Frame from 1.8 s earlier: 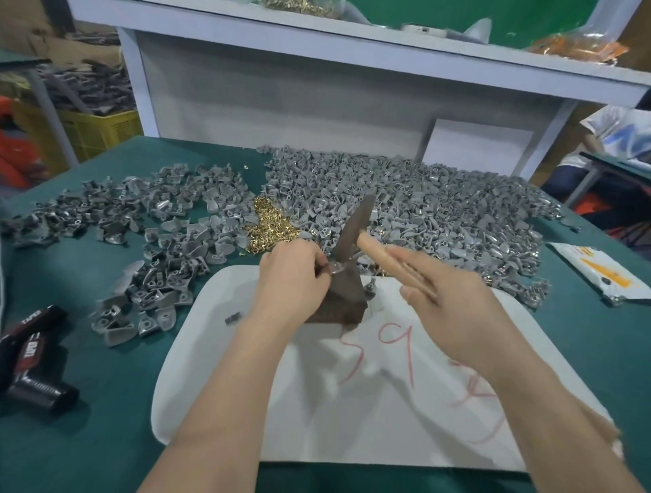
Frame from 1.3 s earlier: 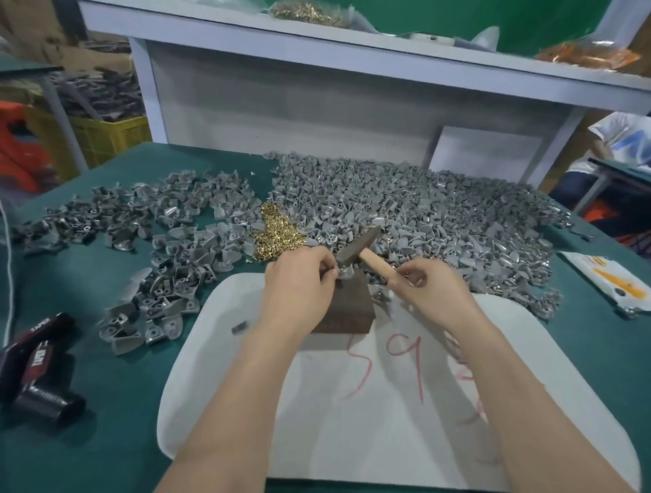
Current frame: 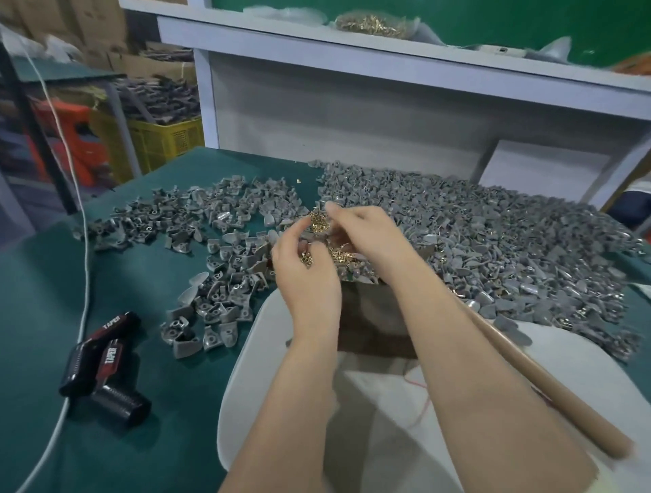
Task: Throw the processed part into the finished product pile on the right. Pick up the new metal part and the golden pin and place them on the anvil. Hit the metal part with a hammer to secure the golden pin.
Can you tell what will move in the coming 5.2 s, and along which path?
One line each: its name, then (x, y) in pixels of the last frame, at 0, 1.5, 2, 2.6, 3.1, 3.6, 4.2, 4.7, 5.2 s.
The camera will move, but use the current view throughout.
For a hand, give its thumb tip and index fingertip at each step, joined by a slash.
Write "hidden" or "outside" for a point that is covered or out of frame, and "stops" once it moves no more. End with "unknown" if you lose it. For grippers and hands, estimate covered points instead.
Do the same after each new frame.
wooden-handled hammer: (488, 331) (488, 331) (488, 331) (488, 331) (488, 331) (488, 331) (488, 331) (446, 293) (459, 296)
small grey metal part: hidden (389, 256) (406, 292) (403, 288) (396, 294) (396, 293) (392, 292) (391, 291) (387, 291)
tiny golden pin: hidden (402, 236) (420, 277) (410, 283) hidden hidden hidden hidden hidden
left hand: (313, 242)/(316, 214) (388, 258)/(383, 256) (397, 294)/(401, 285) (404, 282)/(391, 292) (394, 297)/(395, 300) (392, 295)/(398, 298) (391, 294)/(396, 299) (381, 288)/(383, 289) (373, 284)/(379, 294)
right hand: (325, 202)/(327, 237) (404, 235)/(399, 243) (423, 279)/(422, 277) (411, 284)/(410, 281) (399, 292)/(395, 292) (401, 290)/(401, 294) (399, 285)/(390, 288) (446, 302)/(455, 307) (456, 311)/(438, 265)

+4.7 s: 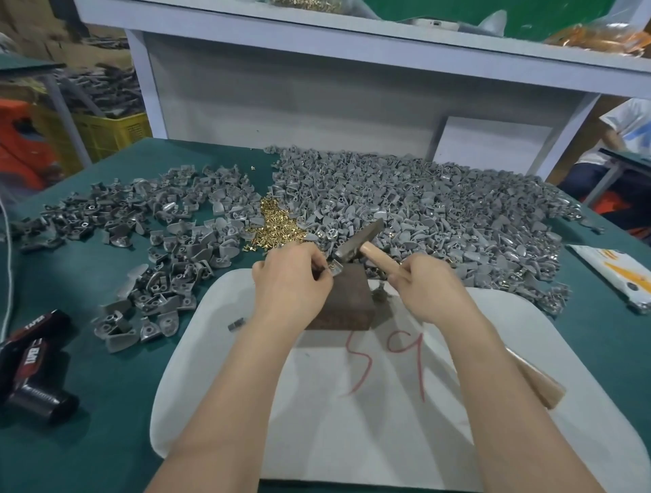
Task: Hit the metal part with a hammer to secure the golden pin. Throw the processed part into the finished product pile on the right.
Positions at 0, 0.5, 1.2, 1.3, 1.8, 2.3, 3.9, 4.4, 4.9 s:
wooden-handled hammer: (387, 264) (382, 262) (386, 264) (392, 245) (386, 267) (404, 291) stops
left hand: (325, 265)/(327, 266) (318, 263)/(323, 271) (322, 263)/(324, 272) (322, 263)/(323, 271) (319, 259)/(325, 268) (321, 259)/(325, 261) (227, 220)/(222, 194) (237, 220)/(225, 194) (233, 218)/(232, 203)
right hand: (392, 274)/(402, 279) (391, 279)/(370, 236) (397, 280)/(375, 237) (403, 267)/(387, 220) (391, 272)/(386, 263) (332, 266)/(330, 265) unknown

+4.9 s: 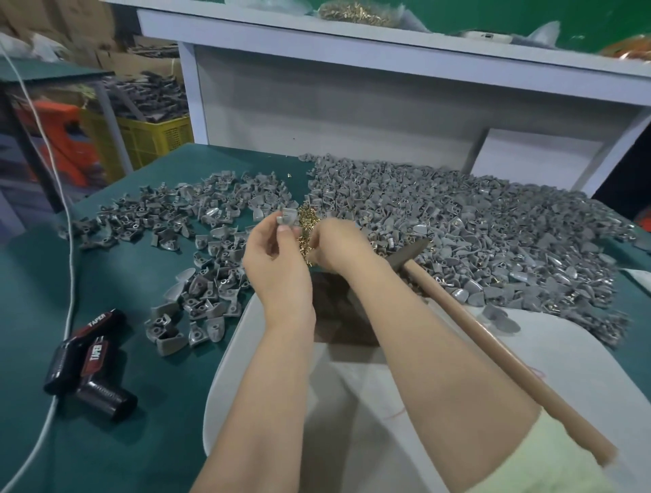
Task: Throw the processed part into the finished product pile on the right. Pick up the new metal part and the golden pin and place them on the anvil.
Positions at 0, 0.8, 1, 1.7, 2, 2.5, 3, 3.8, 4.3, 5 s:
small grey metal part: (288, 217) (368, 237) (397, 274) (398, 271) (388, 285) (385, 279) (388, 283) stops
tiny golden pin: hidden (373, 222) (406, 259) (399, 263) hidden hidden hidden hidden hidden hidden
left hand: (282, 227)/(282, 213) (363, 241)/(361, 235) (390, 277)/(392, 276) (394, 268)/(400, 268) (386, 283)/(389, 284) (379, 283)/(383, 285) (383, 282)/(388, 285) (385, 285)/(387, 286) stops
right hand: (315, 248)/(315, 246) (374, 225)/(371, 220) (411, 266)/(400, 258) (401, 267)/(400, 264) (396, 282)/(390, 282) (402, 273)/(386, 269) (396, 279)/(388, 279) (391, 284)/(384, 279) (391, 284)/(388, 283) (390, 285)/(386, 285)

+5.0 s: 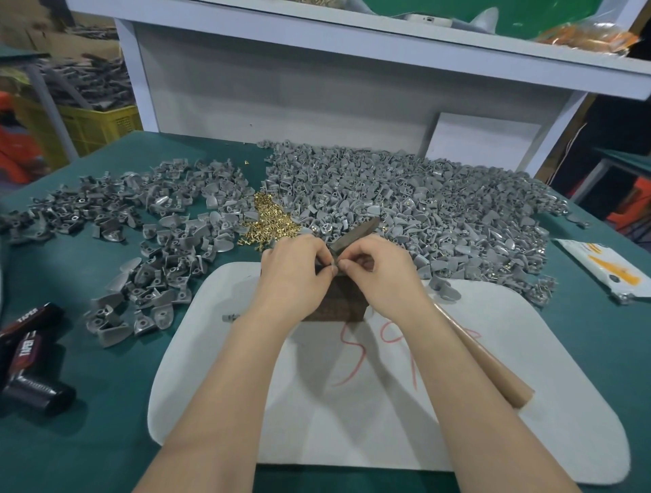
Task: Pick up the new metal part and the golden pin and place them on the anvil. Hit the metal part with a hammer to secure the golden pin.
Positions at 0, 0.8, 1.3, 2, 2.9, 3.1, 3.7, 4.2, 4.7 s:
wooden-handled hammer: (456, 329) (456, 329) (373, 257) (394, 231) (329, 221) (331, 224) (323, 227) (363, 243) (428, 302)
small grey metal part: (337, 264) (335, 265) (341, 267) (333, 262) (326, 258) (326, 258) (324, 257) (333, 263) (329, 260)
left hand: (337, 264)/(335, 263) (332, 261)/(331, 263) (336, 262)/(334, 266) (323, 258)/(322, 264) (324, 253)/(319, 268) (324, 255)/(318, 268) (324, 257)/(322, 268) stops
right hand: (340, 263)/(335, 263) (343, 256)/(335, 258) (375, 246)/(370, 243) (396, 253)/(383, 196) (329, 248)/(321, 241) (328, 248)/(324, 247) (329, 248)/(316, 249) (376, 248)/(358, 247) (333, 258)/(326, 251)

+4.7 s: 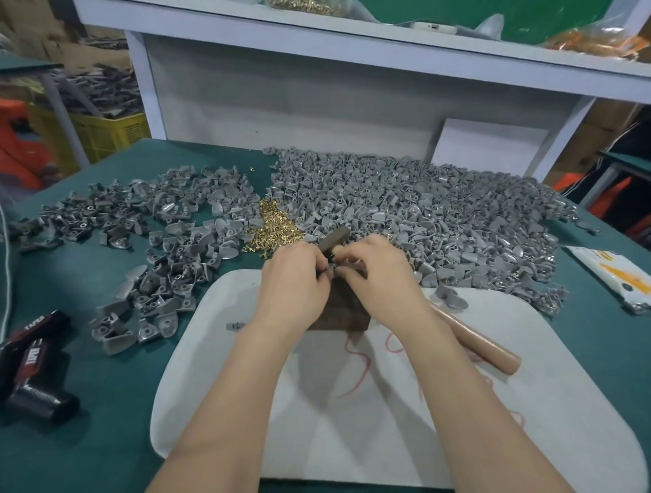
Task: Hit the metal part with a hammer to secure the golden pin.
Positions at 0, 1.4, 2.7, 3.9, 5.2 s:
wooden-handled hammer: (437, 313) (437, 313) (437, 313) (437, 313) (367, 269)
right hand: (338, 266)/(331, 259) (337, 265)/(330, 262) (343, 256)/(336, 254) (337, 262)/(331, 260) (381, 266)/(386, 267)

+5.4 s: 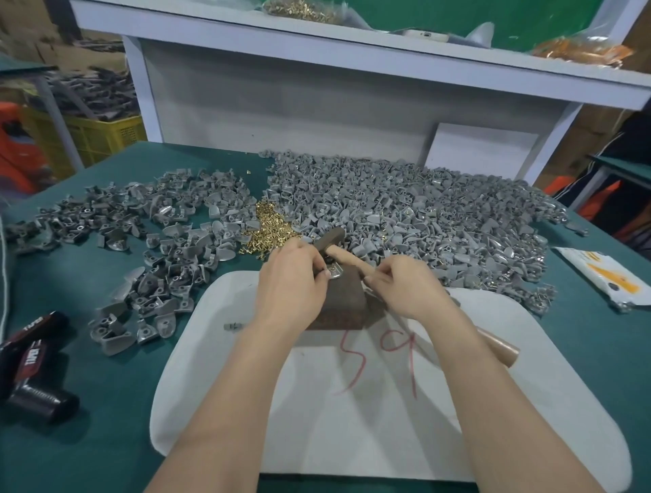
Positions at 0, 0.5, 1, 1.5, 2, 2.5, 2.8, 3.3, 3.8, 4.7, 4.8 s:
wooden-handled hammer: (358, 265) (400, 238) (396, 232) (331, 240) (330, 241) (331, 240) (332, 239) (332, 239) (326, 239) (385, 269) (385, 267)
right hand: (370, 275)/(377, 282) (406, 262)/(400, 212) (376, 246)/(385, 257) (332, 263)/(350, 268) (336, 262)/(346, 271) (337, 264)/(346, 270) (338, 264)/(347, 271) (337, 264)/(346, 270) (334, 258)/(343, 263) (376, 281)/(370, 237) (377, 279)/(370, 225)

